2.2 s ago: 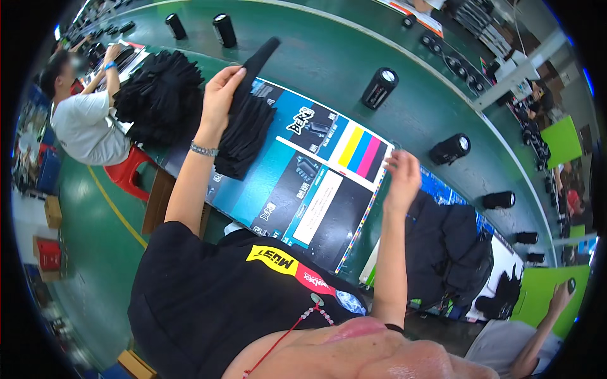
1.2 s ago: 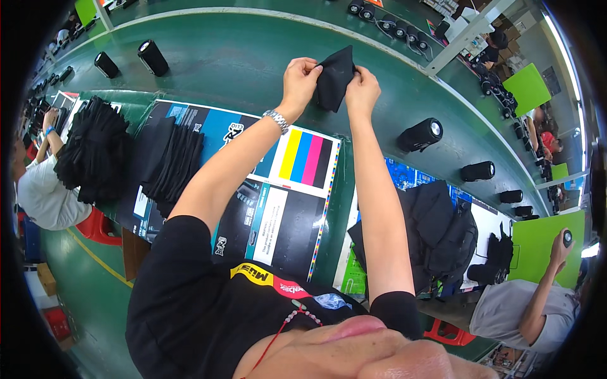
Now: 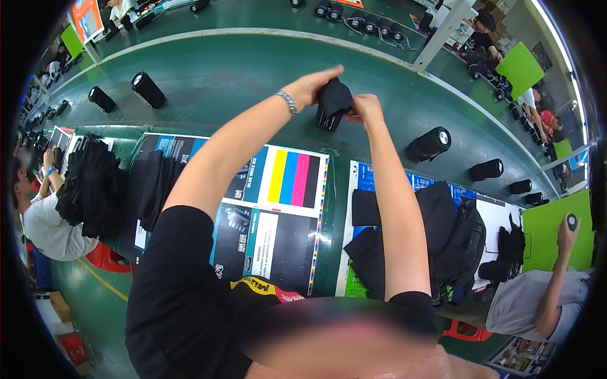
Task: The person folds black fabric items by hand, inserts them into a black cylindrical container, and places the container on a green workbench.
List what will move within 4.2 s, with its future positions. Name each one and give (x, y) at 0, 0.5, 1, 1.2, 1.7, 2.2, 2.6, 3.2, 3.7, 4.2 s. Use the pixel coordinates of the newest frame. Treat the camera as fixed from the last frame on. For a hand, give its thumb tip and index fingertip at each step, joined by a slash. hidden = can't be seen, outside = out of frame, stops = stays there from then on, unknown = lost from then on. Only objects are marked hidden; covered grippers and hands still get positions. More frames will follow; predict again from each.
black cylindrical speaker: (331, 109) (344, 110) (360, 114) (353, 109) (346, 123) (334, 107) (349, 112) (357, 118) (365, 122) (371, 123)
black fabric sleeve: (335, 97) (343, 115) (359, 123) (358, 116) (351, 124) (345, 107) (347, 106) (359, 110) (368, 117) (368, 131)
left hand: (339, 72)/(339, 83) (336, 96)/(339, 103) (351, 81)/(359, 96) (333, 71)/(364, 89) (312, 94)/(355, 96) (291, 96)/(317, 86) (344, 73)/(349, 72) (375, 92)/(367, 83) (365, 61)/(369, 71) (350, 97)/(365, 111)
right hand: (349, 99)/(348, 101) (360, 111)/(357, 118) (371, 123)/(371, 126) (375, 115)/(365, 104) (382, 124)/(353, 127) (353, 101)/(369, 100) (340, 110)/(365, 95) (348, 108)/(364, 109) (418, 110)/(390, 103) (382, 103)/(374, 104)

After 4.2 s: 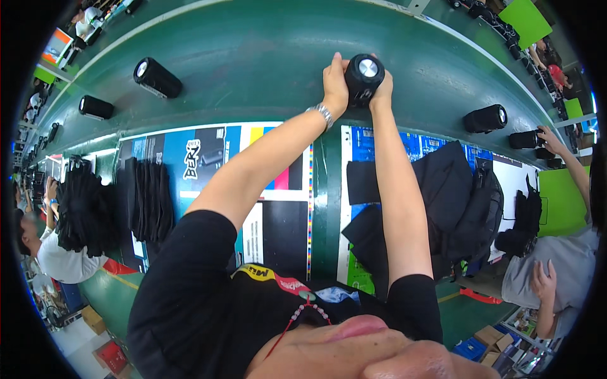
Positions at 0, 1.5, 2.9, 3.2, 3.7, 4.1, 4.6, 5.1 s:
black cylindrical speaker: (363, 81) (445, 114) stops
black fabric sleeve: (361, 89) (443, 115) stops
black fabric sleeve: hidden (136, 175) (180, 169) (225, 190) (215, 228) (232, 124) (258, 49) (264, 40)
black fabric sleeve: hidden hidden (260, 201) (242, 222) (264, 190) (283, 91) (291, 25) (293, 59)
left hand: (335, 53)/(356, 66) (135, 181)/(135, 177) (169, 154)/(178, 150) (206, 173)/(214, 161) (177, 205)/(197, 197) (203, 106)/(213, 106) (241, 30)/(247, 34) (257, 16)/(270, 28)
right hand: (376, 55)/(366, 57) (152, 190)/(167, 174) (282, 166)/(258, 160) (240, 178)/(235, 163) (237, 200)/(232, 190) (267, 105)/(264, 91) (281, 31)/(283, 32) (288, 43)/(292, 45)

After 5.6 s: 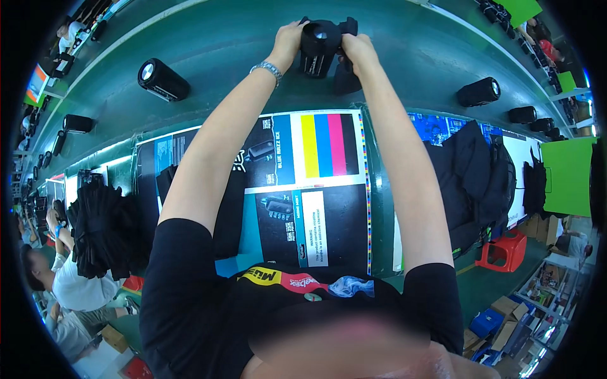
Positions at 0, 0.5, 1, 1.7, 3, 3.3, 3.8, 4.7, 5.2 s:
black cylindrical speaker: (318, 51) (339, 55) (358, 50) (317, 59) (336, 53) (354, 50) (368, 60) (410, 93) (410, 93)
black fabric sleeve: (320, 40) (330, 61) (332, 55) (329, 65) (341, 43) (362, 43) (368, 68) (408, 96) (408, 96)
black fabric sleeve: hidden hidden hidden hidden hidden hidden hidden (326, 146) (289, 159)
black fabric sleeve: (347, 62) (350, 54) (352, 47) (362, 96) (368, 59) (413, 68) (383, 40) (353, 138) (334, 182)
left hand: (305, 25)/(310, 25) (310, 46)/(314, 39) (327, 6)/(356, 32) (286, 25)/(324, 17) (351, 25)/(334, 23) (346, 5)/(341, 4) (344, 26)/(364, 40) (314, 121)/(314, 119) (261, 137)/(276, 131)
right hand: (342, 40)/(338, 46) (347, 63)/(350, 68) (349, 60)/(351, 64) (346, 63)/(350, 76) (343, 43)/(352, 46) (391, 51)/(393, 51) (372, 30)/(370, 31) (333, 134)/(331, 119) (340, 157)/(332, 143)

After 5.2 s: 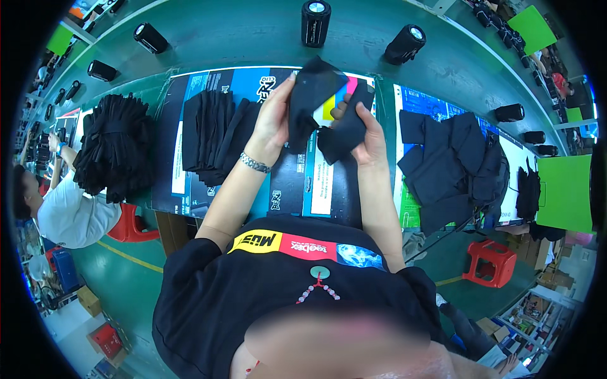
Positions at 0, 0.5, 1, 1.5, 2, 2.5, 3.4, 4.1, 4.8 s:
black cylindrical speaker: (315, 24) (315, 24) (315, 24) (315, 24) (315, 24) (374, 23) (368, 0) (385, 21) (390, 22)
black fabric sleeve: (311, 99) (322, 98) (342, 89) (328, 6) (362, 16) (367, 35) (357, 3) (384, 17) (388, 22)
black fabric sleeve: (346, 128) (327, 138) (360, 116) (356, 30) (374, 50) (378, 52) (387, 58) (370, 43) (383, 18)
left hand: (292, 76)/(305, 75) (313, 67)/(322, 70) (309, 63)/(323, 74) (319, 6)/(316, 9) (344, 9)/(341, 14) (347, 31)/(342, 24) outside (372, 17)/(365, 13) (355, 12)/(374, 21)
right hand: (355, 104)/(348, 95) (326, 111)/(324, 94) (363, 80)/(363, 74) (358, 10)/(363, 9) (368, 29)/(374, 34) (372, 47)/(375, 45) (340, 32)/(364, 16) (352, 25)/(376, 26) (377, 9)/(372, 16)

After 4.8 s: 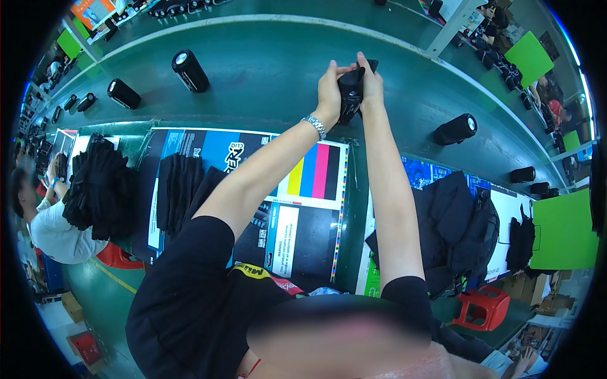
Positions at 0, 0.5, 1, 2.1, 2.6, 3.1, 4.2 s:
black cylindrical speaker: (349, 97) (454, 134) stops
black fabric sleeve: (350, 93) (452, 135) stops
black fabric sleeve: hidden hidden (285, 125) (235, 170) (238, 50) (221, 77) (273, 62)
black fabric sleeve: (370, 66) (400, 118) (298, 115) (258, 179) (266, 48) (238, 49) (296, 68)
left hand: (336, 62)/(358, 71) (307, 65)/(314, 72) (260, 130)/(258, 118) (194, 163)/(210, 157) (214, 46)/(216, 46) (195, 53)/(207, 50) (257, 55)/(256, 60)
right hand: (363, 56)/(358, 64) (411, 88)/(404, 96) (291, 110)/(280, 105) (237, 173)/(235, 158) (247, 40)/(255, 36) (217, 49)/(223, 47) (286, 61)/(292, 61)

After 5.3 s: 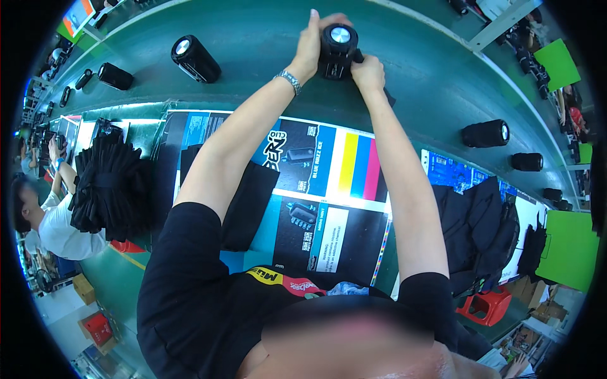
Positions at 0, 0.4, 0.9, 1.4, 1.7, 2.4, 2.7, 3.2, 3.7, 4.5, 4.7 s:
black cylindrical speaker: (338, 51) (331, 58) (372, 81) (376, 75) (375, 76) (387, 78) (401, 85) (459, 130) stops
black fabric sleeve: (337, 59) (342, 59) (364, 64) (370, 60) (371, 70) (392, 67) (400, 90) (453, 133) stops
black fabric sleeve: (374, 81) (362, 113) (416, 120) (392, 89) (409, 92) (439, 98) (424, 57) (447, 108) (352, 173) (330, 158) (331, 158)
left hand: (317, 11)/(335, 24) (293, 22)/(329, 18) (374, 29)/(371, 26) (381, 37)/(373, 31) (402, 48)/(394, 40) (400, 15)/(396, 15) (386, 38)/(408, 55) (374, 45)/(382, 53) (352, 159)/(350, 159) (326, 145)/(328, 133) (312, 135)/(324, 128)
right hand: (351, 56)/(356, 55) (374, 57)/(362, 65) (360, 66)/(392, 50) (360, 59)/(381, 63) (367, 58)/(387, 62) (425, 78)/(423, 80) (416, 48)/(404, 52) (457, 85)/(448, 93) (379, 143)/(356, 138) (333, 161)/(339, 143) (347, 159)/(344, 151)

